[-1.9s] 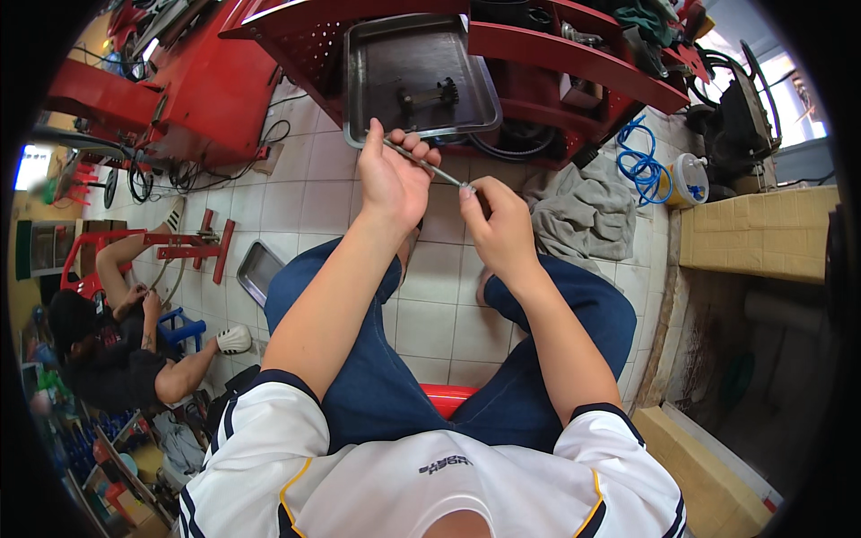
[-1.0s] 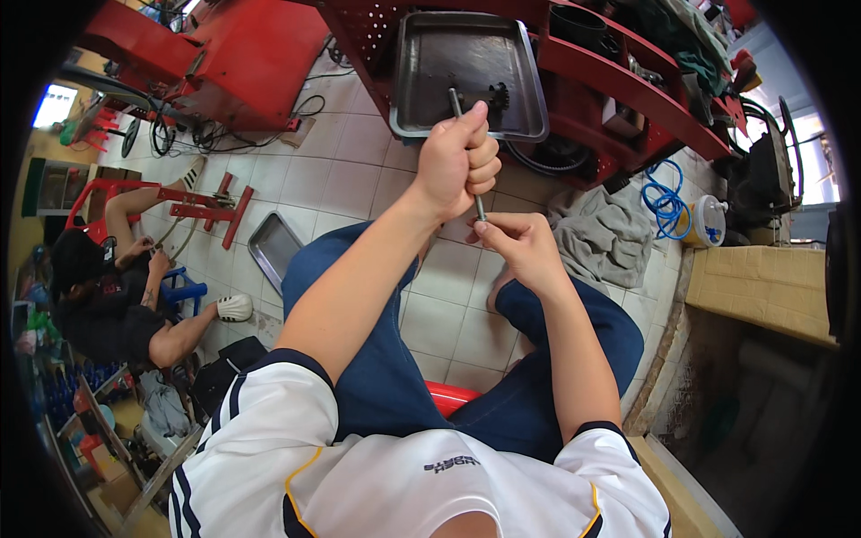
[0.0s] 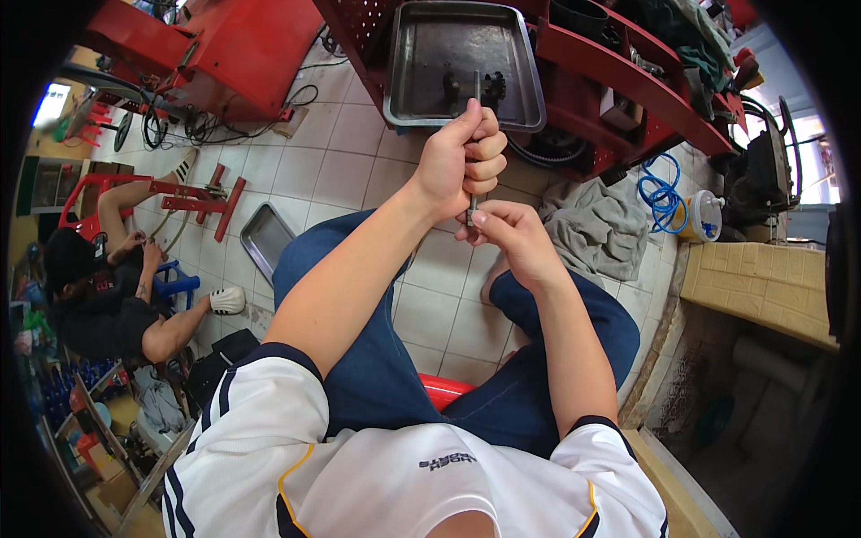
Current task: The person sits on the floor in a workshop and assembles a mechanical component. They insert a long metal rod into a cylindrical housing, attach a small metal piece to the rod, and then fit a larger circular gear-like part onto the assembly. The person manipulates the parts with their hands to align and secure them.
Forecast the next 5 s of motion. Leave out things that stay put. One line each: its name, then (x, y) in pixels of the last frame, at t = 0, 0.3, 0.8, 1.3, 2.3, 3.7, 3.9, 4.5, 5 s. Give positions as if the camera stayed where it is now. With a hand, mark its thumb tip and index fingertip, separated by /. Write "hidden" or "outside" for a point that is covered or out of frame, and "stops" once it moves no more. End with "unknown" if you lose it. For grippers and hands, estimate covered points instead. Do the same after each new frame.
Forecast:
long threaded metal rod: (475, 155) (476, 147) (470, 145) (483, 149) (507, 194) (535, 190) (532, 187) (523, 183) (532, 193)
small metal nut: (472, 231) (475, 213) (474, 210) (478, 214) (549, 182) (569, 168) (563, 162) (554, 154) (562, 167)
left hand: (473, 97)/(476, 136) (477, 99)/(483, 139) (465, 93)/(478, 132) (486, 106)/(495, 144) (527, 201)/(522, 183) (541, 195)/(539, 187) (540, 191)/(539, 188) (533, 180)/(529, 187) (540, 189)/(537, 207)
right hand: (475, 213)/(462, 222) (471, 210)/(469, 214) (471, 207)/(465, 213) (464, 220)/(479, 225) (545, 188)/(550, 178) (561, 170)/(546, 160) (563, 173)/(545, 159) (598, 169)/(566, 147) (572, 171)/(576, 136)

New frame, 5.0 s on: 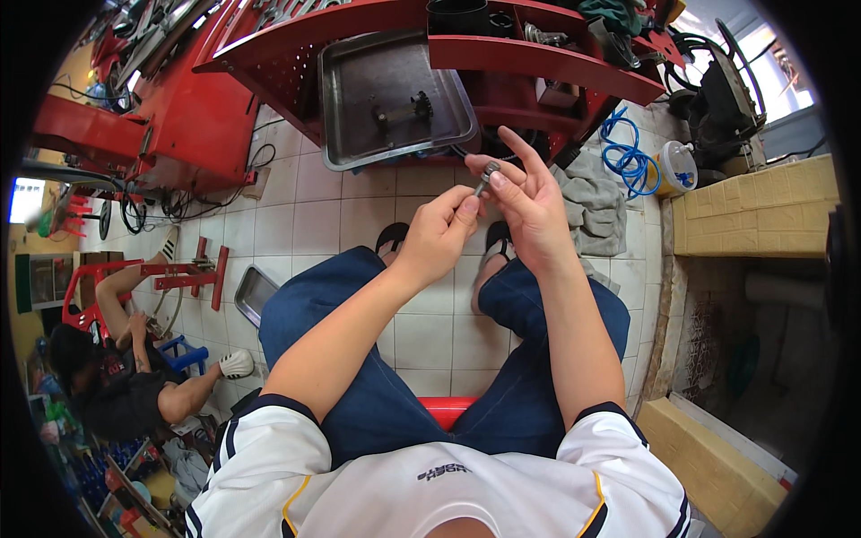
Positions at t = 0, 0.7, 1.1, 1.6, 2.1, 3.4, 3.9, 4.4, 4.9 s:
long threaded metal rod: (470, 203) (470, 195) (471, 195) (465, 224) (443, 196) (440, 213) (439, 207) (447, 212) (438, 246)
small metal nut: (491, 169) (497, 171) (499, 166) (496, 181) (483, 186) (480, 205) (490, 203) (483, 207) (489, 242)
left hand: (476, 197)/(480, 214) (477, 196)/(473, 188) (481, 195)/(477, 194) (472, 201)/(469, 234) (457, 198)/(453, 190) (465, 211)/(444, 219) (469, 210)/(446, 212) (476, 212)/(454, 226) (466, 253)/(443, 257)
right hand: (498, 172)/(501, 133) (499, 172)/(505, 155) (493, 171)/(482, 156) (500, 191)/(485, 185) (479, 186)/(474, 188) (480, 200)/(494, 211) (491, 193)/(499, 218) (486, 201)/(496, 209) (483, 256)/(498, 246)

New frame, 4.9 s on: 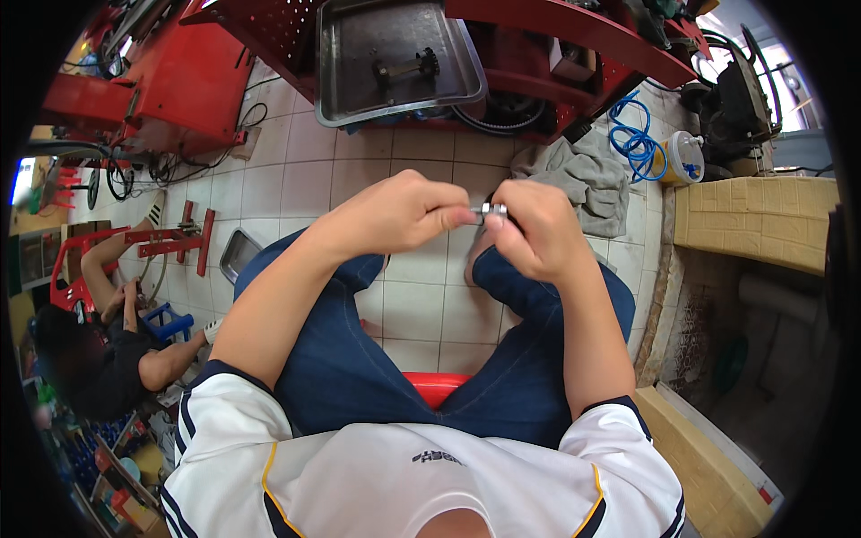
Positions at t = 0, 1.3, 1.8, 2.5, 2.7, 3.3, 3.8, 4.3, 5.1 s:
long threaded metal rod: (437, 211) (441, 178) (446, 172) (463, 161) (464, 155) (445, 173) (456, 169) (462, 171) (481, 151)
small metal nut: (495, 210) (482, 162) (462, 117) (436, 106) (422, 112) (408, 130) (417, 126) (446, 135) (467, 112)
left hand: (468, 221)/(442, 224) (465, 177)/(448, 185) (449, 149)/(479, 147) (441, 132)/(453, 115) (424, 126)/(420, 108) (407, 117)/(412, 126) (418, 121)/(421, 120) (458, 145)/(452, 131) (394, 85)/(345, 64)
right hand: (488, 225)/(505, 215) (494, 167)/(484, 167) (451, 179)/(449, 176) (460, 180)/(464, 178) (468, 179)/(476, 176) (448, 193)/(448, 193) (459, 185)/(460, 187) (461, 174)/(457, 163) (486, 152)/(480, 147)

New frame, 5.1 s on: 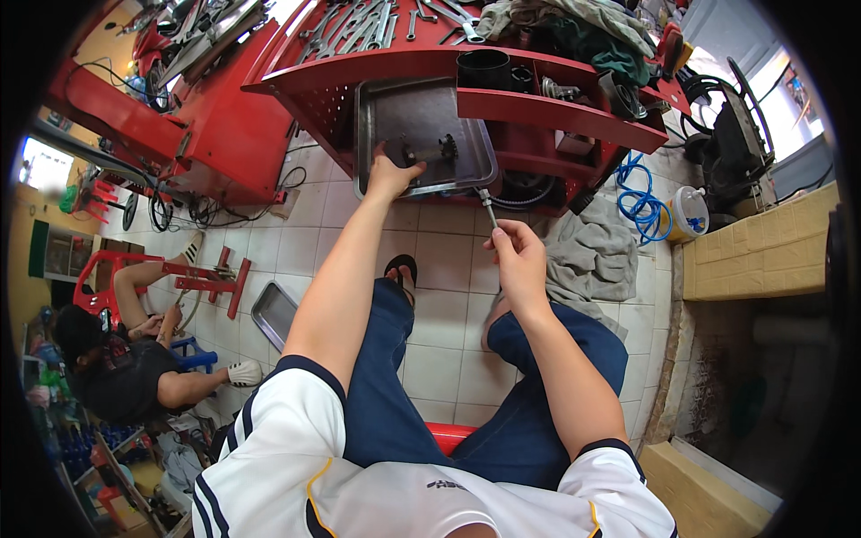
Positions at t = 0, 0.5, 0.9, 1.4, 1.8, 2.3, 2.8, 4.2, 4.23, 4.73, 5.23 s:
long threaded metal rod: (495, 229) (514, 220) (534, 212) (538, 229) (506, 254) (496, 255) (476, 260) (467, 268) (468, 268) (466, 276) (468, 279)
cylindrical metal puller with notched disc: (429, 152) (430, 146) (467, 185) (499, 215) (478, 208) (396, 230) (407, 236) (389, 229) stops
small metal nut: (484, 195) (506, 185) (537, 173) (544, 192) (515, 205) (508, 204) (537, 289) (525, 296) (525, 297) (520, 310) (522, 314)
left hand: (427, 167)/(385, 144) (416, 149)/(404, 146) (430, 179)/(436, 185) (430, 190)/(453, 210) (485, 244)/(465, 209) (391, 212)/(411, 214) (396, 215)/(423, 219) (379, 209)/(400, 211) (381, 209)/(402, 212) (385, 208)/(406, 212) (388, 207)/(408, 214)
right hand: (499, 229)/(495, 225) (514, 217)/(509, 213) (513, 201)/(517, 191) (524, 215)/(520, 219) (513, 225)/(494, 232) (500, 229)/(479, 235) (467, 268)/(478, 257) (450, 273)/(463, 250) (449, 272)/(462, 249) (436, 275)/(456, 253) (439, 277)/(462, 233)

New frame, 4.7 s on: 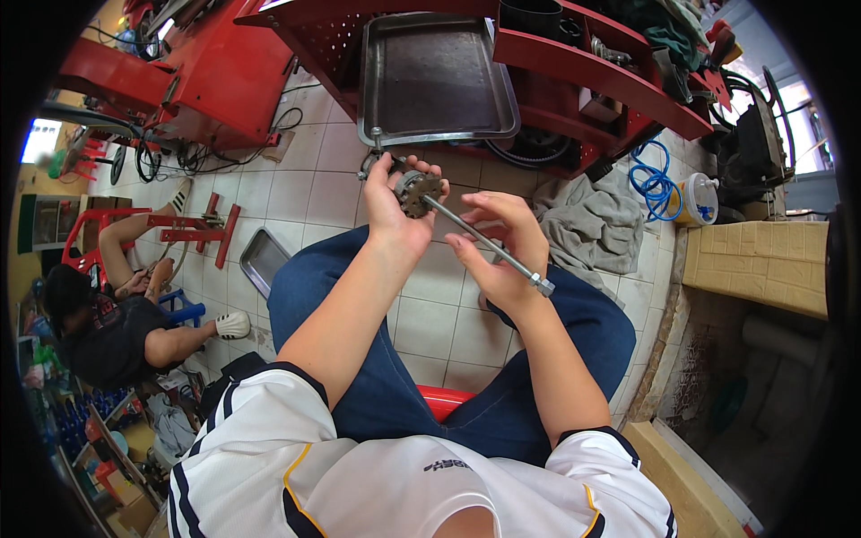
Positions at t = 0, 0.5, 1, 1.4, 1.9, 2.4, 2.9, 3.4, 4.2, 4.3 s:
long threaded metal rod: (484, 241) (485, 244) (479, 249) (479, 253) (494, 256) (431, 181) (442, 188) (446, 207) (462, 258) hidden
cylindrical metal puller with notched disc: (408, 186) (409, 186) (417, 187) (417, 192) (426, 196) (338, 145) (347, 148) (359, 152) (433, 178) (428, 179)
small metal nut: (542, 285) (542, 288) (528, 297) (524, 303) (544, 303) (487, 206) (501, 217) (495, 241) hidden hidden
left hand: (389, 154)/(413, 160) (393, 154)/(416, 162) (408, 158)/(426, 167) (405, 159)/(426, 168) (409, 160)/(434, 171) (312, 125)/(341, 119) (332, 126)/(353, 119) (344, 125)/(366, 124) (406, 197)/(459, 140) (378, 197)/(458, 148)
right hand: (449, 236)/(474, 213) (450, 237)/(483, 191) (463, 237)/(485, 194) (445, 238)/(491, 187) (438, 252)/(494, 183) (491, 222)/(498, 199) (486, 223)/(494, 224) (467, 235)/(471, 227) (446, 240)/(446, 230) (449, 232)/(452, 212)

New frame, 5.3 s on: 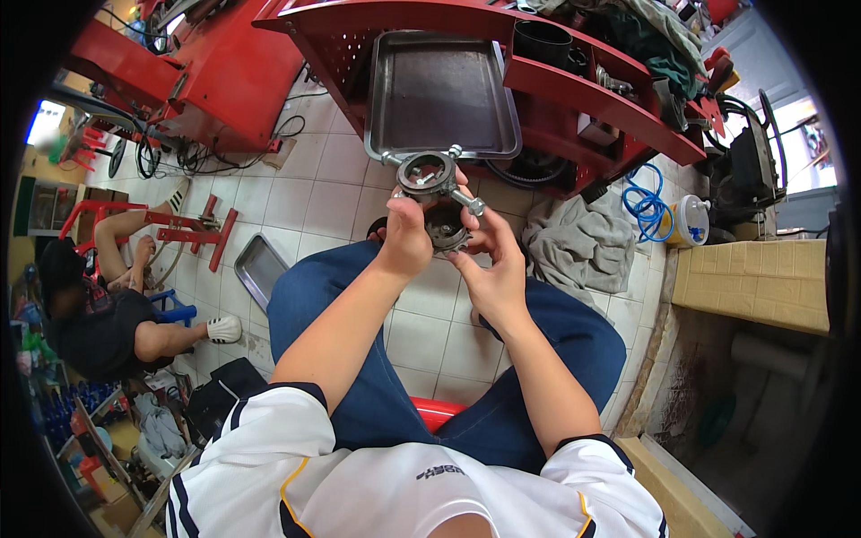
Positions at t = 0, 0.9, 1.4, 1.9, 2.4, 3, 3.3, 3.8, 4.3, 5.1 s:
long threaded metal rod: hidden (463, 258) (464, 259) (467, 257) (465, 257) (460, 253) (464, 257) (462, 260) (464, 266) (432, 209)
cylindrical metal puller with notched disc: (439, 200) (431, 196) (432, 195) (426, 191) (425, 188) (424, 189) (425, 191) (430, 194) (431, 195) (351, 155)
left hand: (378, 209)/(461, 177) (371, 198)/(451, 173) (371, 192)/(451, 173) (360, 182)/(444, 168) (354, 181)/(441, 167) (354, 184)/(445, 166) (355, 183)/(447, 167) (362, 189)/(453, 171) (362, 185)/(458, 172) (302, 132)/(356, 134)
right hand: (448, 258)/(477, 204) (450, 249)/(473, 200) (451, 244)/(475, 199) (451, 245)/(486, 204) (451, 249)/(491, 204) (453, 246)/(490, 198) (458, 242)/(487, 194) (459, 244)/(483, 199) (457, 248)/(482, 204) (464, 254)/(481, 227)

